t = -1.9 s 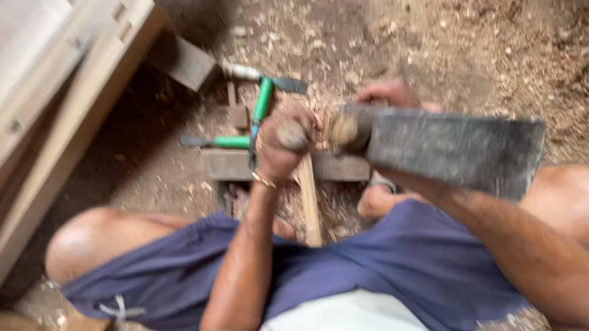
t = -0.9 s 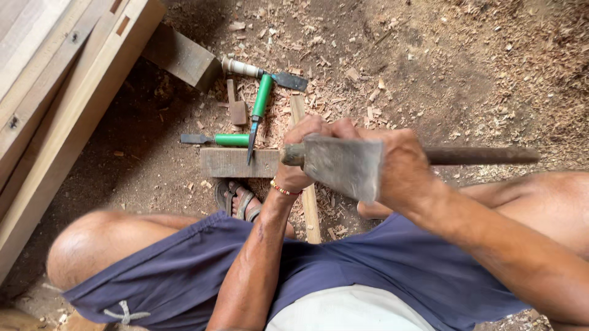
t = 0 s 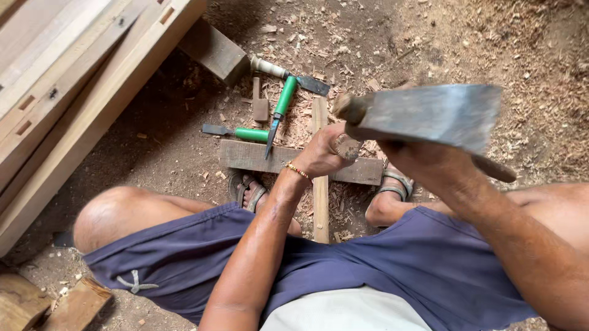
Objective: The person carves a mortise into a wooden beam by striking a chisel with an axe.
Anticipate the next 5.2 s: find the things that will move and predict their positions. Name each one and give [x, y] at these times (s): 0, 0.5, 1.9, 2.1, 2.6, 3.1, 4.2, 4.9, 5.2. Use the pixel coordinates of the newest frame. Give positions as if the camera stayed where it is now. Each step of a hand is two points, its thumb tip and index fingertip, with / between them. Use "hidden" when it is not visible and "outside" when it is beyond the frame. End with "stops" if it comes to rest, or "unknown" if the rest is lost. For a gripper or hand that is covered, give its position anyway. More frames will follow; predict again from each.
wooden-handled axe (adze): [419, 118] [482, 103] [445, 117] [439, 118] [430, 117] [390, 137] [370, 131] [428, 110] [456, 87]
wide chisel with dark green handle: [346, 147] [274, 113] [280, 115] [296, 120] [320, 131] hidden hidden [280, 118] [260, 111]
left hand: [352, 158]/[358, 143] [302, 116]/[296, 109] [314, 119]/[299, 112] [318, 129]/[311, 121] [343, 141]/[337, 125] [330, 156]/[335, 127] [351, 145]/[351, 118] [308, 129]/[298, 111] [294, 103]/[278, 96]
right hand: [378, 130]/[381, 118] [403, 122]/[408, 107] [381, 157]/[392, 141] [377, 159]/[388, 140] [375, 140]/[375, 125] [351, 134]/[351, 119] [365, 138]/[363, 126] [381, 132]/[385, 111] [385, 131]/[405, 103]

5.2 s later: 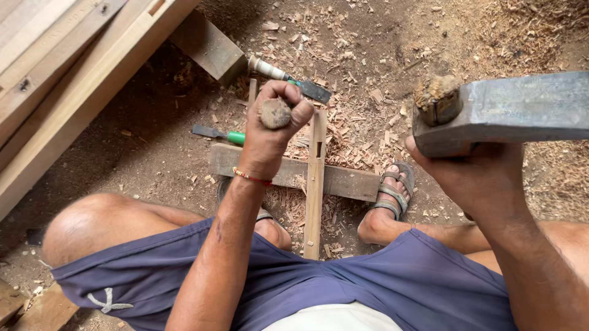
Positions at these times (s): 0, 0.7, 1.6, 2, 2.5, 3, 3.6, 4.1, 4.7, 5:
wooden-handled axe (adze): [492, 112] [495, 122] [379, 158] [386, 169] [372, 164] [451, 138] [454, 149] [454, 153] [451, 148] [452, 146]
wide chisel with dark green handle: [275, 114] [306, 293] hidden hidden hidden [319, 96] [300, 66] [310, 63] stops
narrow chisel with bright green handle: [293, 84] [293, 84] [293, 84] [293, 84] [293, 84] [293, 84] [293, 84] [294, 81] [317, 52] [328, 9]
left hand: [313, 108]/[296, 100] [321, 169]/[325, 158] [359, 157]/[351, 131] [359, 164]/[355, 141] [354, 156]/[353, 141] [303, 70]/[285, 56] [313, 108]/[296, 97] [282, 117]/[271, 95] [338, 119]/[326, 106] [341, 106]/[324, 92]
right hand: [407, 149]/[432, 120] [407, 159]/[431, 125] [387, 153]/[389, 156] [373, 168]/[378, 160] [374, 158]/[375, 158] [405, 129]/[419, 119] [417, 136]/[416, 132] [418, 136]/[416, 133] [417, 133]/[417, 129] [415, 131]/[413, 129]

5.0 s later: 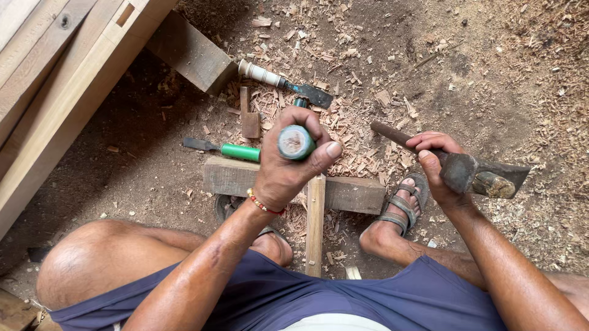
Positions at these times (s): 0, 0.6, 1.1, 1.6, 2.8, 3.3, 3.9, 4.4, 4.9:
wooden-handled axe (adze): [460, 171] [454, 155] [477, 186] [387, 185] [505, 175] [491, 176] [409, 199] [451, 256] [478, 243]
narrow chisel with bright green handle: [294, 143] [296, 155] [308, 178] hidden [297, 166] [300, 172] [318, 200] [333, 187] [335, 169]
left hand: [336, 149]/[317, 133] [345, 164]/[333, 154] [354, 182]/[346, 168] [355, 193]/[344, 173] [334, 161]/[319, 154] [342, 170]/[331, 162] [353, 205]/[347, 179] [355, 209]/[354, 180] [358, 177]/[348, 163]
right hand: [420, 153]/[419, 149] [404, 145]/[411, 141] [383, 188]/[409, 165] [360, 206]/[378, 179] [419, 196]/[445, 172] [408, 200]/[426, 176] [362, 203]/[380, 167] [353, 212]/[363, 166] [384, 205]/[415, 163]

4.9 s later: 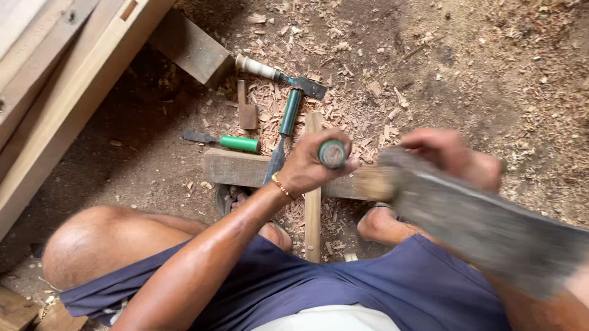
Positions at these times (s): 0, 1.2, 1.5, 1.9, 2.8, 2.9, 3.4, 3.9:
wooden-handled axe (adze): [469, 216] [496, 154] [496, 153] [504, 160] [431, 155] [433, 155] [438, 167] [435, 174]
wide chisel with dark green handle: [284, 133] [284, 133] [284, 133] [284, 133] [284, 133] [284, 133] [284, 133] [271, 148]
narrow chisel with bright green handle: [332, 154] [320, 131] [315, 130] [332, 133] [271, 102] [270, 116] [280, 128] [264, 138]
left hand: [354, 165]/[345, 152] [348, 147]/[332, 118] [331, 156]/[334, 132] [340, 158]/[349, 143] [287, 110]/[275, 82] [279, 126]/[269, 97] [269, 144]/[270, 123] [283, 171]/[290, 165]
right hand: [380, 186]/[409, 144] [403, 169]/[421, 145] [400, 174]/[429, 159] [399, 173]/[428, 145] [395, 143]/[405, 134] [397, 143]/[405, 135] [401, 148]/[400, 142] [399, 156]/[398, 149]

